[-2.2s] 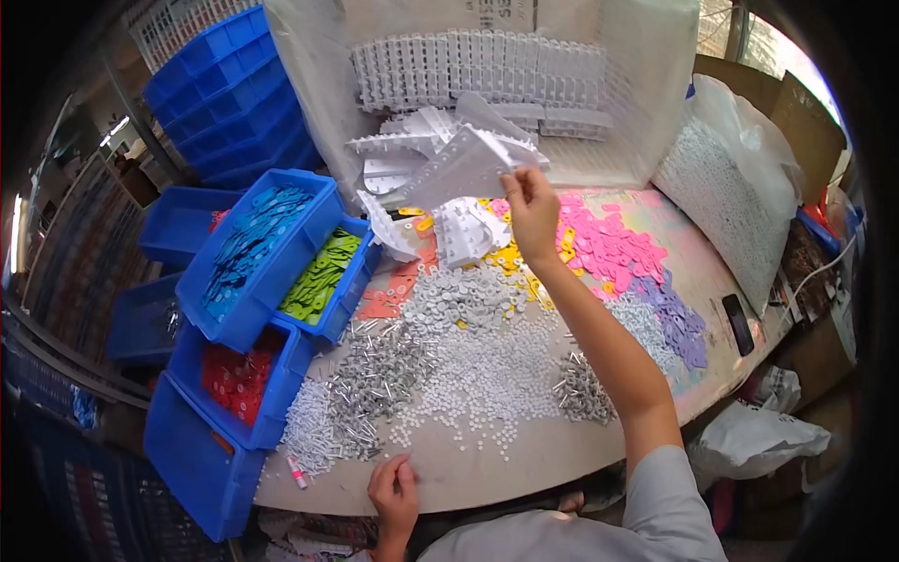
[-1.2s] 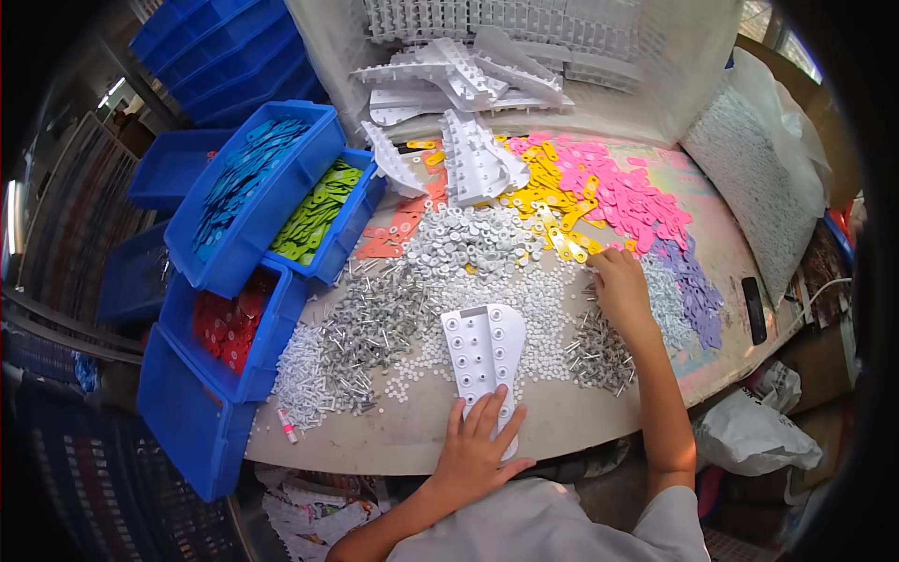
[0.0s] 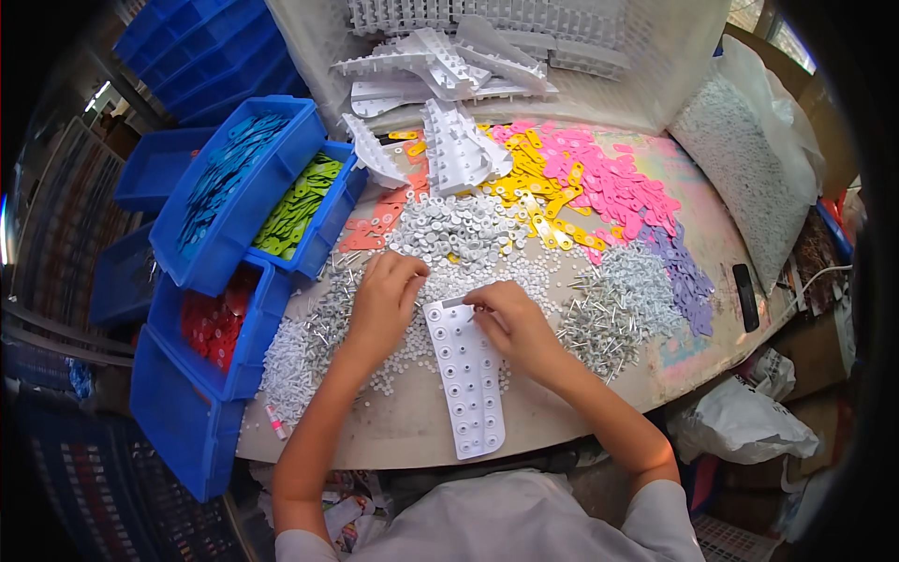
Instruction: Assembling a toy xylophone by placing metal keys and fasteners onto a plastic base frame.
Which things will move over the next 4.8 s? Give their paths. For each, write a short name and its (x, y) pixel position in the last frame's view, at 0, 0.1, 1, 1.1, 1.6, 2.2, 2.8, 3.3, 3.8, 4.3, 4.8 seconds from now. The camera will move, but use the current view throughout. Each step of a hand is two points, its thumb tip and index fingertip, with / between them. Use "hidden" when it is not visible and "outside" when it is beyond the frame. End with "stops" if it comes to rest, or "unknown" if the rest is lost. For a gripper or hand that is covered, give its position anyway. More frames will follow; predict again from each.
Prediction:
small silver metal pin: (462, 302) (455, 305) (454, 331) stops
left hand: (417, 280)/(418, 272) (427, 289)/(428, 278) (459, 314)/(459, 307) (437, 286)/(437, 279) (436, 264)/(434, 263) (416, 261)/(414, 256) (455, 353)/(460, 347) (402, 289)/(406, 276) (415, 271)/(410, 267) (415, 291)/(412, 286) (467, 394)/(464, 389)
right hand: (482, 315)/(476, 306) (466, 320)/(460, 304) (583, 279)/(583, 268) (581, 280)/(583, 272) (581, 291)/(583, 282) (579, 282)/(581, 276) (487, 372)/(481, 356) (473, 370)/(464, 351) (527, 318)/(525, 298) (582, 274)/(585, 271) (545, 349)/(535, 343)

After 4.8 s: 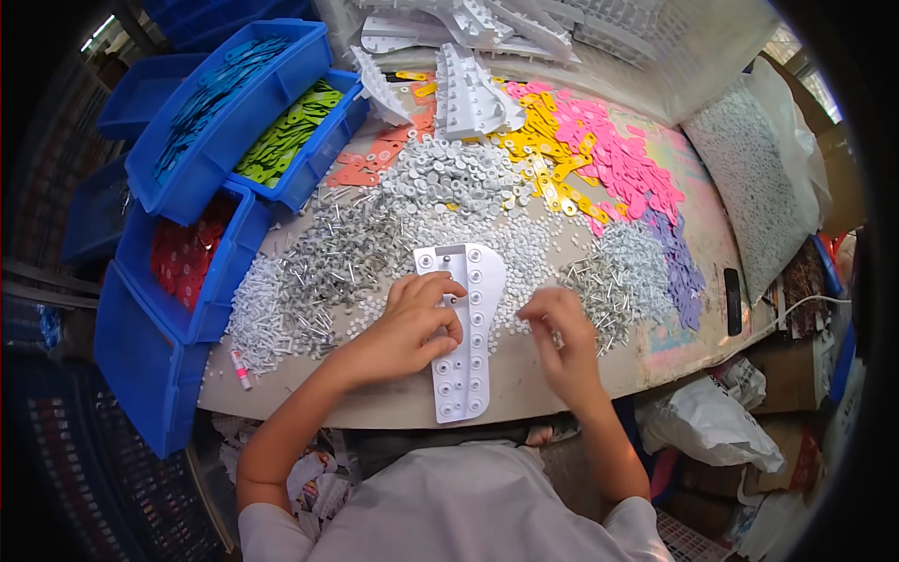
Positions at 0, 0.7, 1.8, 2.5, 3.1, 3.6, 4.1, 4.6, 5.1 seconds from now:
left hand: (453, 352)/(450, 346) (377, 224)/(376, 218) (462, 347)/(456, 338) (451, 397)/(456, 387) (441, 272)/(437, 245) (441, 204)/(439, 202) (441, 211)/(442, 207) (439, 275)/(438, 269) (437, 271)/(434, 265)
right hand: (542, 313)/(534, 306) (464, 370)/(466, 362) (597, 266)/(596, 262) (475, 407)/(474, 401) (491, 376)/(493, 364) (512, 213)/(520, 208) (511, 242)/(516, 235) (489, 270)/(494, 261) (489, 274)/(491, 267)

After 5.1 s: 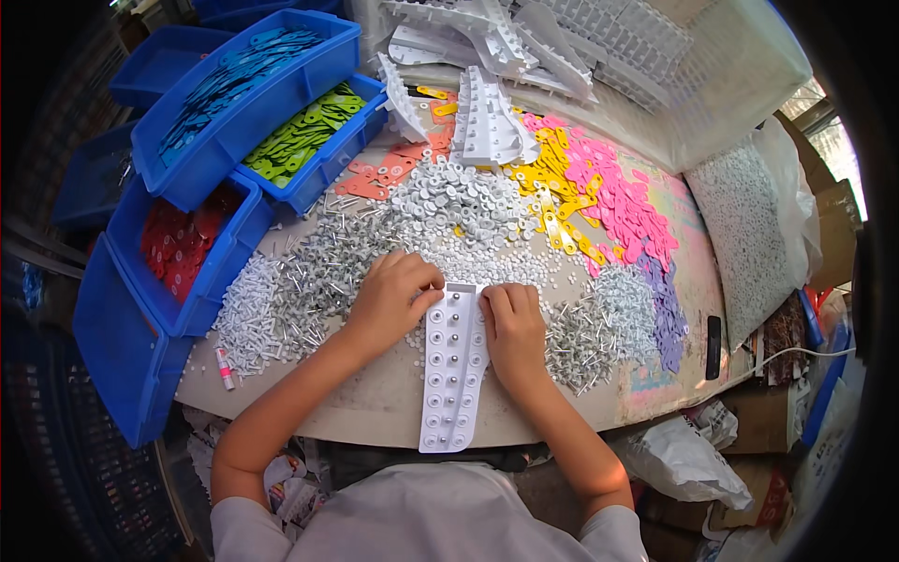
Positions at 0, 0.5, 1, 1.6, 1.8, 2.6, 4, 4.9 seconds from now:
left hand: (435, 294)/(433, 288) (414, 222)/(410, 220) (416, 223)/(416, 219) (437, 314)/(439, 306) (439, 320)/(438, 314) (436, 316)/(431, 309) (396, 227)/(403, 216) (439, 346)/(438, 339)
right hand: (485, 302)/(489, 296) (486, 302)/(490, 296) (537, 244)/(540, 239) (534, 259)/(538, 256) (502, 314)/(504, 310) (486, 311)/(488, 305) (490, 347)/(487, 341) (482, 338)/(483, 333)

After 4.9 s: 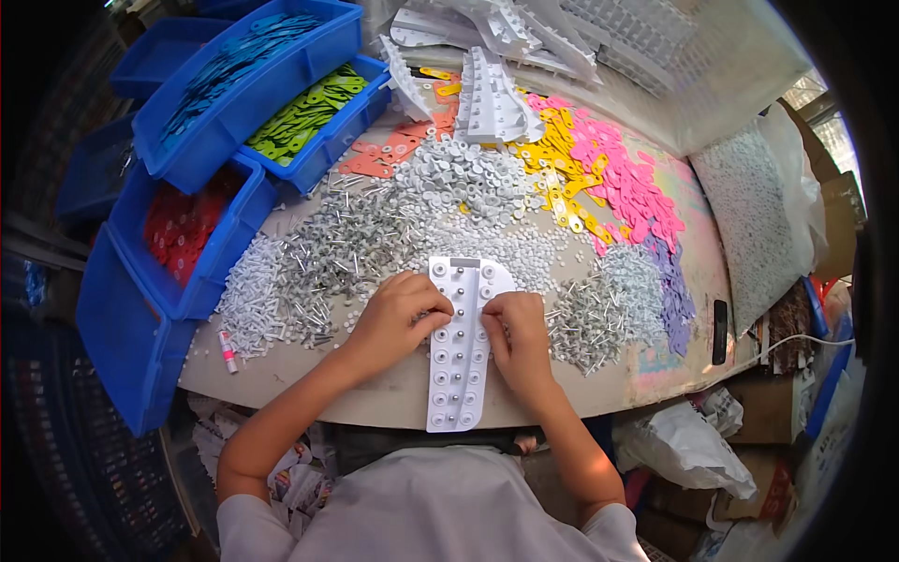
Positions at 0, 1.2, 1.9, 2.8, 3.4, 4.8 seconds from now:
left hand: (446, 323)/(445, 316) (410, 200)/(411, 191) (425, 330)/(429, 319) (442, 336)/(437, 329) (426, 207)/(421, 200) (433, 301)/(436, 289)
right hand: (489, 316)/(491, 311) (487, 318)/(487, 308) (531, 199)/(535, 194) (489, 335)/(489, 328) (484, 339)/(490, 331) (501, 340)/(502, 329)

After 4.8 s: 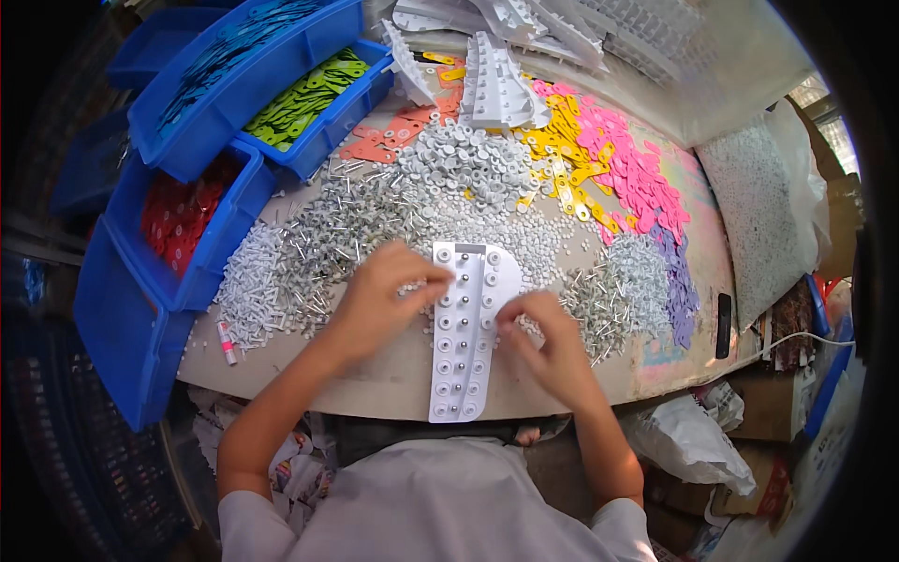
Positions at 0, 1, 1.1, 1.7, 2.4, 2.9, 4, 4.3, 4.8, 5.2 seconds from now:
left hand: (436, 291)/(439, 278) (440, 348)/(442, 339) (439, 348)/(441, 341) (422, 214)/(425, 205) (427, 289)/(427, 278) (443, 372)/(446, 364) (422, 260)/(421, 252) (440, 201)/(437, 199) (481, 209)/(471, 205) (474, 211)/(467, 207)
right hand: (506, 331)/(506, 320) (484, 349)/(489, 342) (484, 349)/(490, 343) (547, 283)/(549, 275) (548, 184)/(553, 180) (539, 261)/(541, 256) (492, 382)/(481, 357) (487, 376)/(480, 359) (550, 248)/(553, 241) (526, 210)/(530, 207)

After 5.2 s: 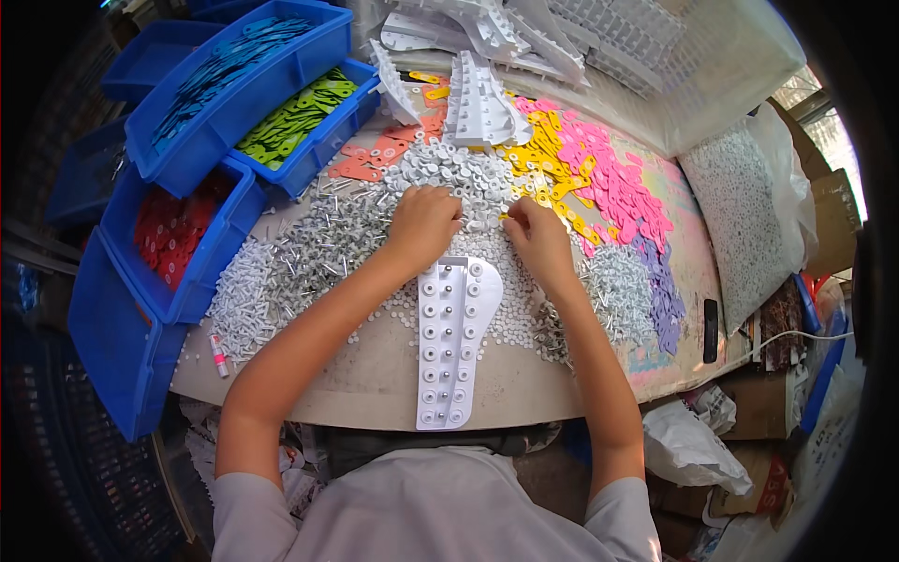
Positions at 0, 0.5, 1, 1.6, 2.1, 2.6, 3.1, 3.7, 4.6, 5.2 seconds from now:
left hand: (458, 227)/(452, 224) (450, 215)/(447, 206) (445, 213)/(434, 212) (445, 294)/(455, 283) (434, 403)/(435, 395) (430, 389)/(426, 376) (434, 205)/(440, 201) (440, 215)/(437, 210) (429, 418)/(431, 413) (431, 422)/(431, 407)
right hand: (509, 225)/(514, 222) (510, 253)/(514, 245) (470, 402)/(470, 394) (464, 401)/(463, 395) (461, 400)/(465, 392) (462, 400)/(464, 390) (527, 298)/(527, 289) (485, 229)/(490, 224) (467, 418)/(467, 411) (467, 416)/(465, 409)

